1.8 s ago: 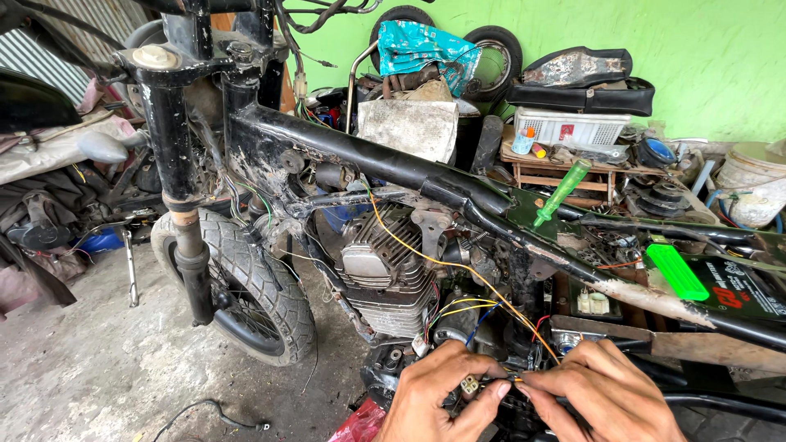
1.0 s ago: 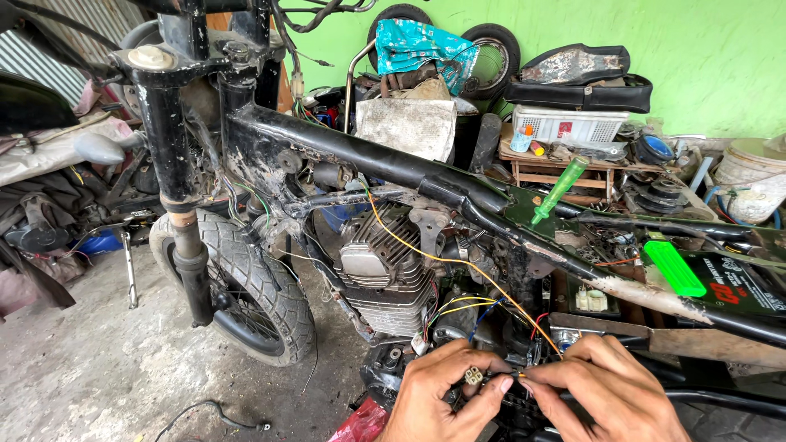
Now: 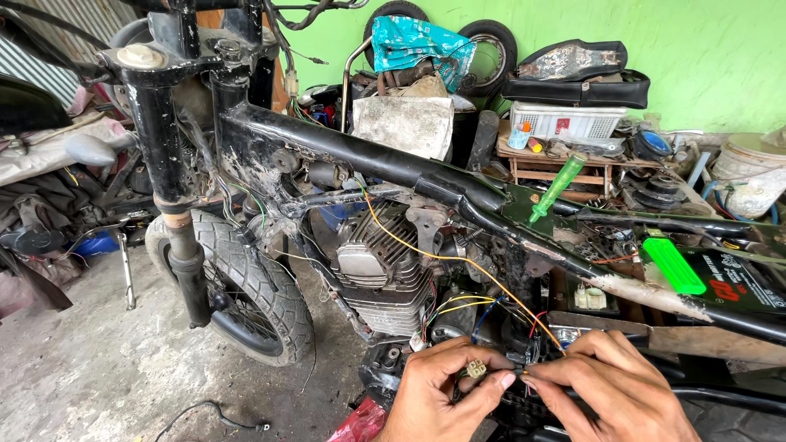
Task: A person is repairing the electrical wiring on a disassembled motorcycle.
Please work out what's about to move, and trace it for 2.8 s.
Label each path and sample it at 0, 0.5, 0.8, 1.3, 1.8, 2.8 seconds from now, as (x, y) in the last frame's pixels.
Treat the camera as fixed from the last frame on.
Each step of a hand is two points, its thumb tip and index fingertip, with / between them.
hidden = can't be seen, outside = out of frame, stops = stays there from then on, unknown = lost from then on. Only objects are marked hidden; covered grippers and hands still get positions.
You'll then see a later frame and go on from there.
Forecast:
long yellow-orange wire: (467, 260) (466, 263) (466, 261) (467, 257) (468, 258) (442, 267)
left hand: (511, 374)/(508, 371) (508, 374)/(503, 370) (511, 374)/(507, 372) (511, 374)/(508, 366) (516, 375)/(514, 364) (487, 368)/(494, 364)
right hand: (525, 374)/(537, 369) (527, 381)/(532, 368) (525, 379)/(533, 370) (531, 376)/(539, 367) (534, 380)/(536, 359) (650, 249)/(678, 234)

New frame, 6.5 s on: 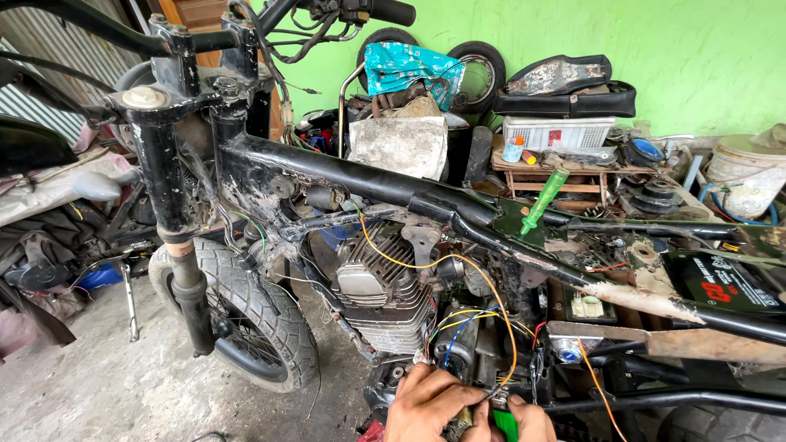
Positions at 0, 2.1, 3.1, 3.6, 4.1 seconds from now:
green lighter: (505, 424) (533, 412) (640, 263) (653, 267) (653, 267)
long yellow-orange wire: (462, 258) (446, 277) (433, 273) (440, 245) (455, 275)
left hand: (481, 402)/(484, 395) (492, 429)/(484, 421) (523, 421)/(521, 428) (569, 352)/(558, 347) (608, 416)/(595, 378)
right hand: (484, 404)/(498, 410) (505, 398)/(501, 419) (604, 275)/(631, 244) unknown

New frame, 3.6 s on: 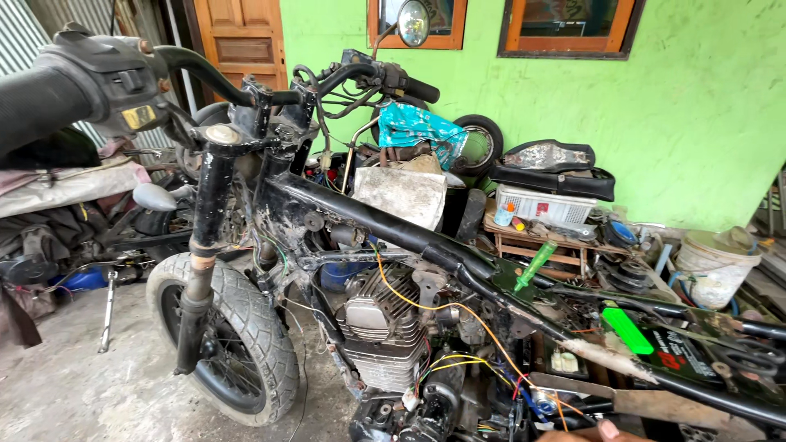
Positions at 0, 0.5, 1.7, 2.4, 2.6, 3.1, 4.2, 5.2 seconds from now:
black ignition module with white socket: (565, 362) (565, 362) (561, 385) (558, 390) (561, 401) outside outside outside
white wire connector: hidden hidden (524, 398) (518, 408) (517, 416) (543, 437) outside (575, 419)
long yellow-orange wire: (461, 306) (471, 335) (446, 332) (448, 328) (454, 329) (456, 333) (462, 331) (454, 322)
left hand: (570, 420)/(560, 414) outside (520, 412)/(517, 390) (513, 417)/(512, 401) (511, 429)/(512, 410) outside/(538, 427) outside/(555, 440) outside

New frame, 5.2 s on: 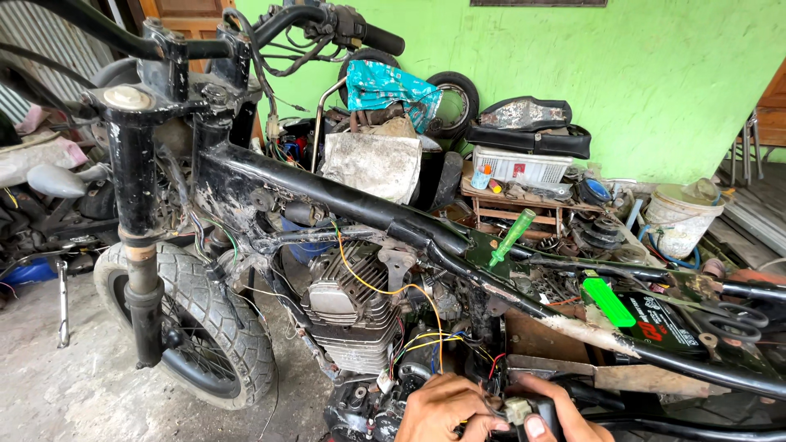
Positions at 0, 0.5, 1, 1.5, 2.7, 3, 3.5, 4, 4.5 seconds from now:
black ignition module with white socket: (533, 416) (576, 379) (536, 358) hidden hidden hidden hidden hidden hidden
left hand: (504, 417)/(498, 418) (561, 431)/(533, 354) (560, 376)/(538, 340) (605, 343)/(597, 346) (545, 380)/(543, 357) (544, 382)/(560, 350) (551, 395)/(560, 348) (582, 406)/(560, 349) (513, 378)/(516, 360)
right hand: (525, 416)/(518, 377) (563, 379)/(573, 367) (584, 380)/(560, 359) (691, 364)/(650, 401) (574, 397)/(589, 323) (570, 398)/(596, 330) (590, 408)/(607, 335) unknown

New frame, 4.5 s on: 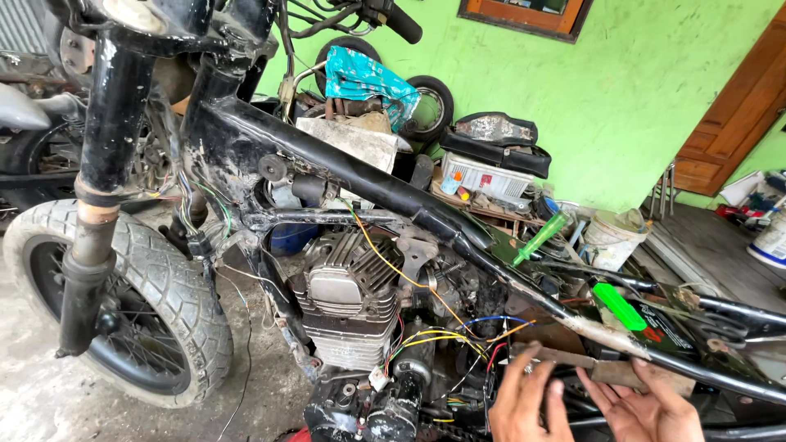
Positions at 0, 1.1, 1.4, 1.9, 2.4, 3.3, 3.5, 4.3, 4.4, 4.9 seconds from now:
long yellow-orange wire: (435, 292) (449, 284) (428, 285) (428, 296) (429, 306) (429, 305) (426, 306) (422, 304) (421, 303) (417, 297)
left hand: (555, 379)/(555, 360) (492, 323)/(494, 320) (492, 329)/(496, 318) (477, 355)/(479, 350) (474, 358)/(476, 359) (474, 360)/(477, 358) (471, 360)/(477, 359) (491, 332)/(486, 325) (490, 331)/(484, 326) (483, 331)/(476, 323)
right hand: (638, 360)/(624, 340) (525, 425)/(525, 411) (531, 412)/(531, 389) (519, 383)/(520, 343) (521, 379)/(522, 345) (523, 378)/(524, 344) (523, 376)/(520, 346) (521, 380)/(530, 353) stops

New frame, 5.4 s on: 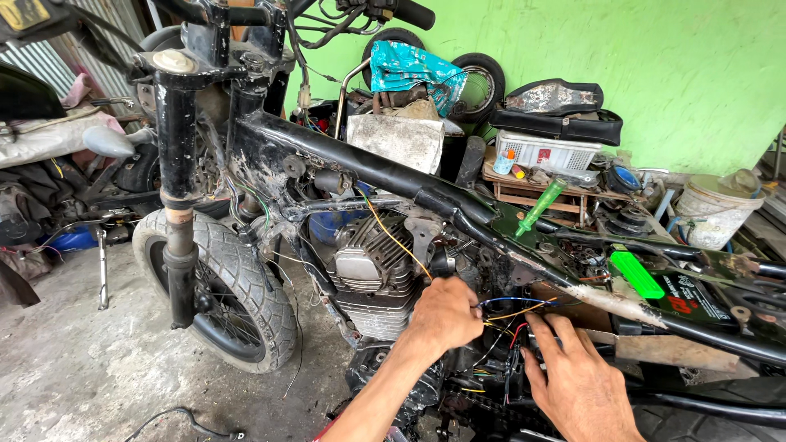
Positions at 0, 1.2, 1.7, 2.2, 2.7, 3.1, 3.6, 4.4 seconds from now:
long yellow-orange wire: (427, 274) (440, 267) (450, 251) (453, 245) (475, 243) (461, 241) (467, 243) (426, 266)
left hand: (478, 319)/(476, 308) (475, 306)/(470, 309) (482, 306)/(485, 295) (496, 291)/(489, 281) (515, 283)/(518, 291) (508, 293)/(537, 286) (519, 311)/(498, 285) (489, 304)/(484, 285)
right hand: (527, 352)/(531, 314) (524, 308)/(535, 309) (548, 312)/(553, 308) (564, 338)/(568, 316) (533, 336)/(535, 303) (539, 312)/(553, 306) (632, 236)/(635, 232) (564, 336)/(551, 299)

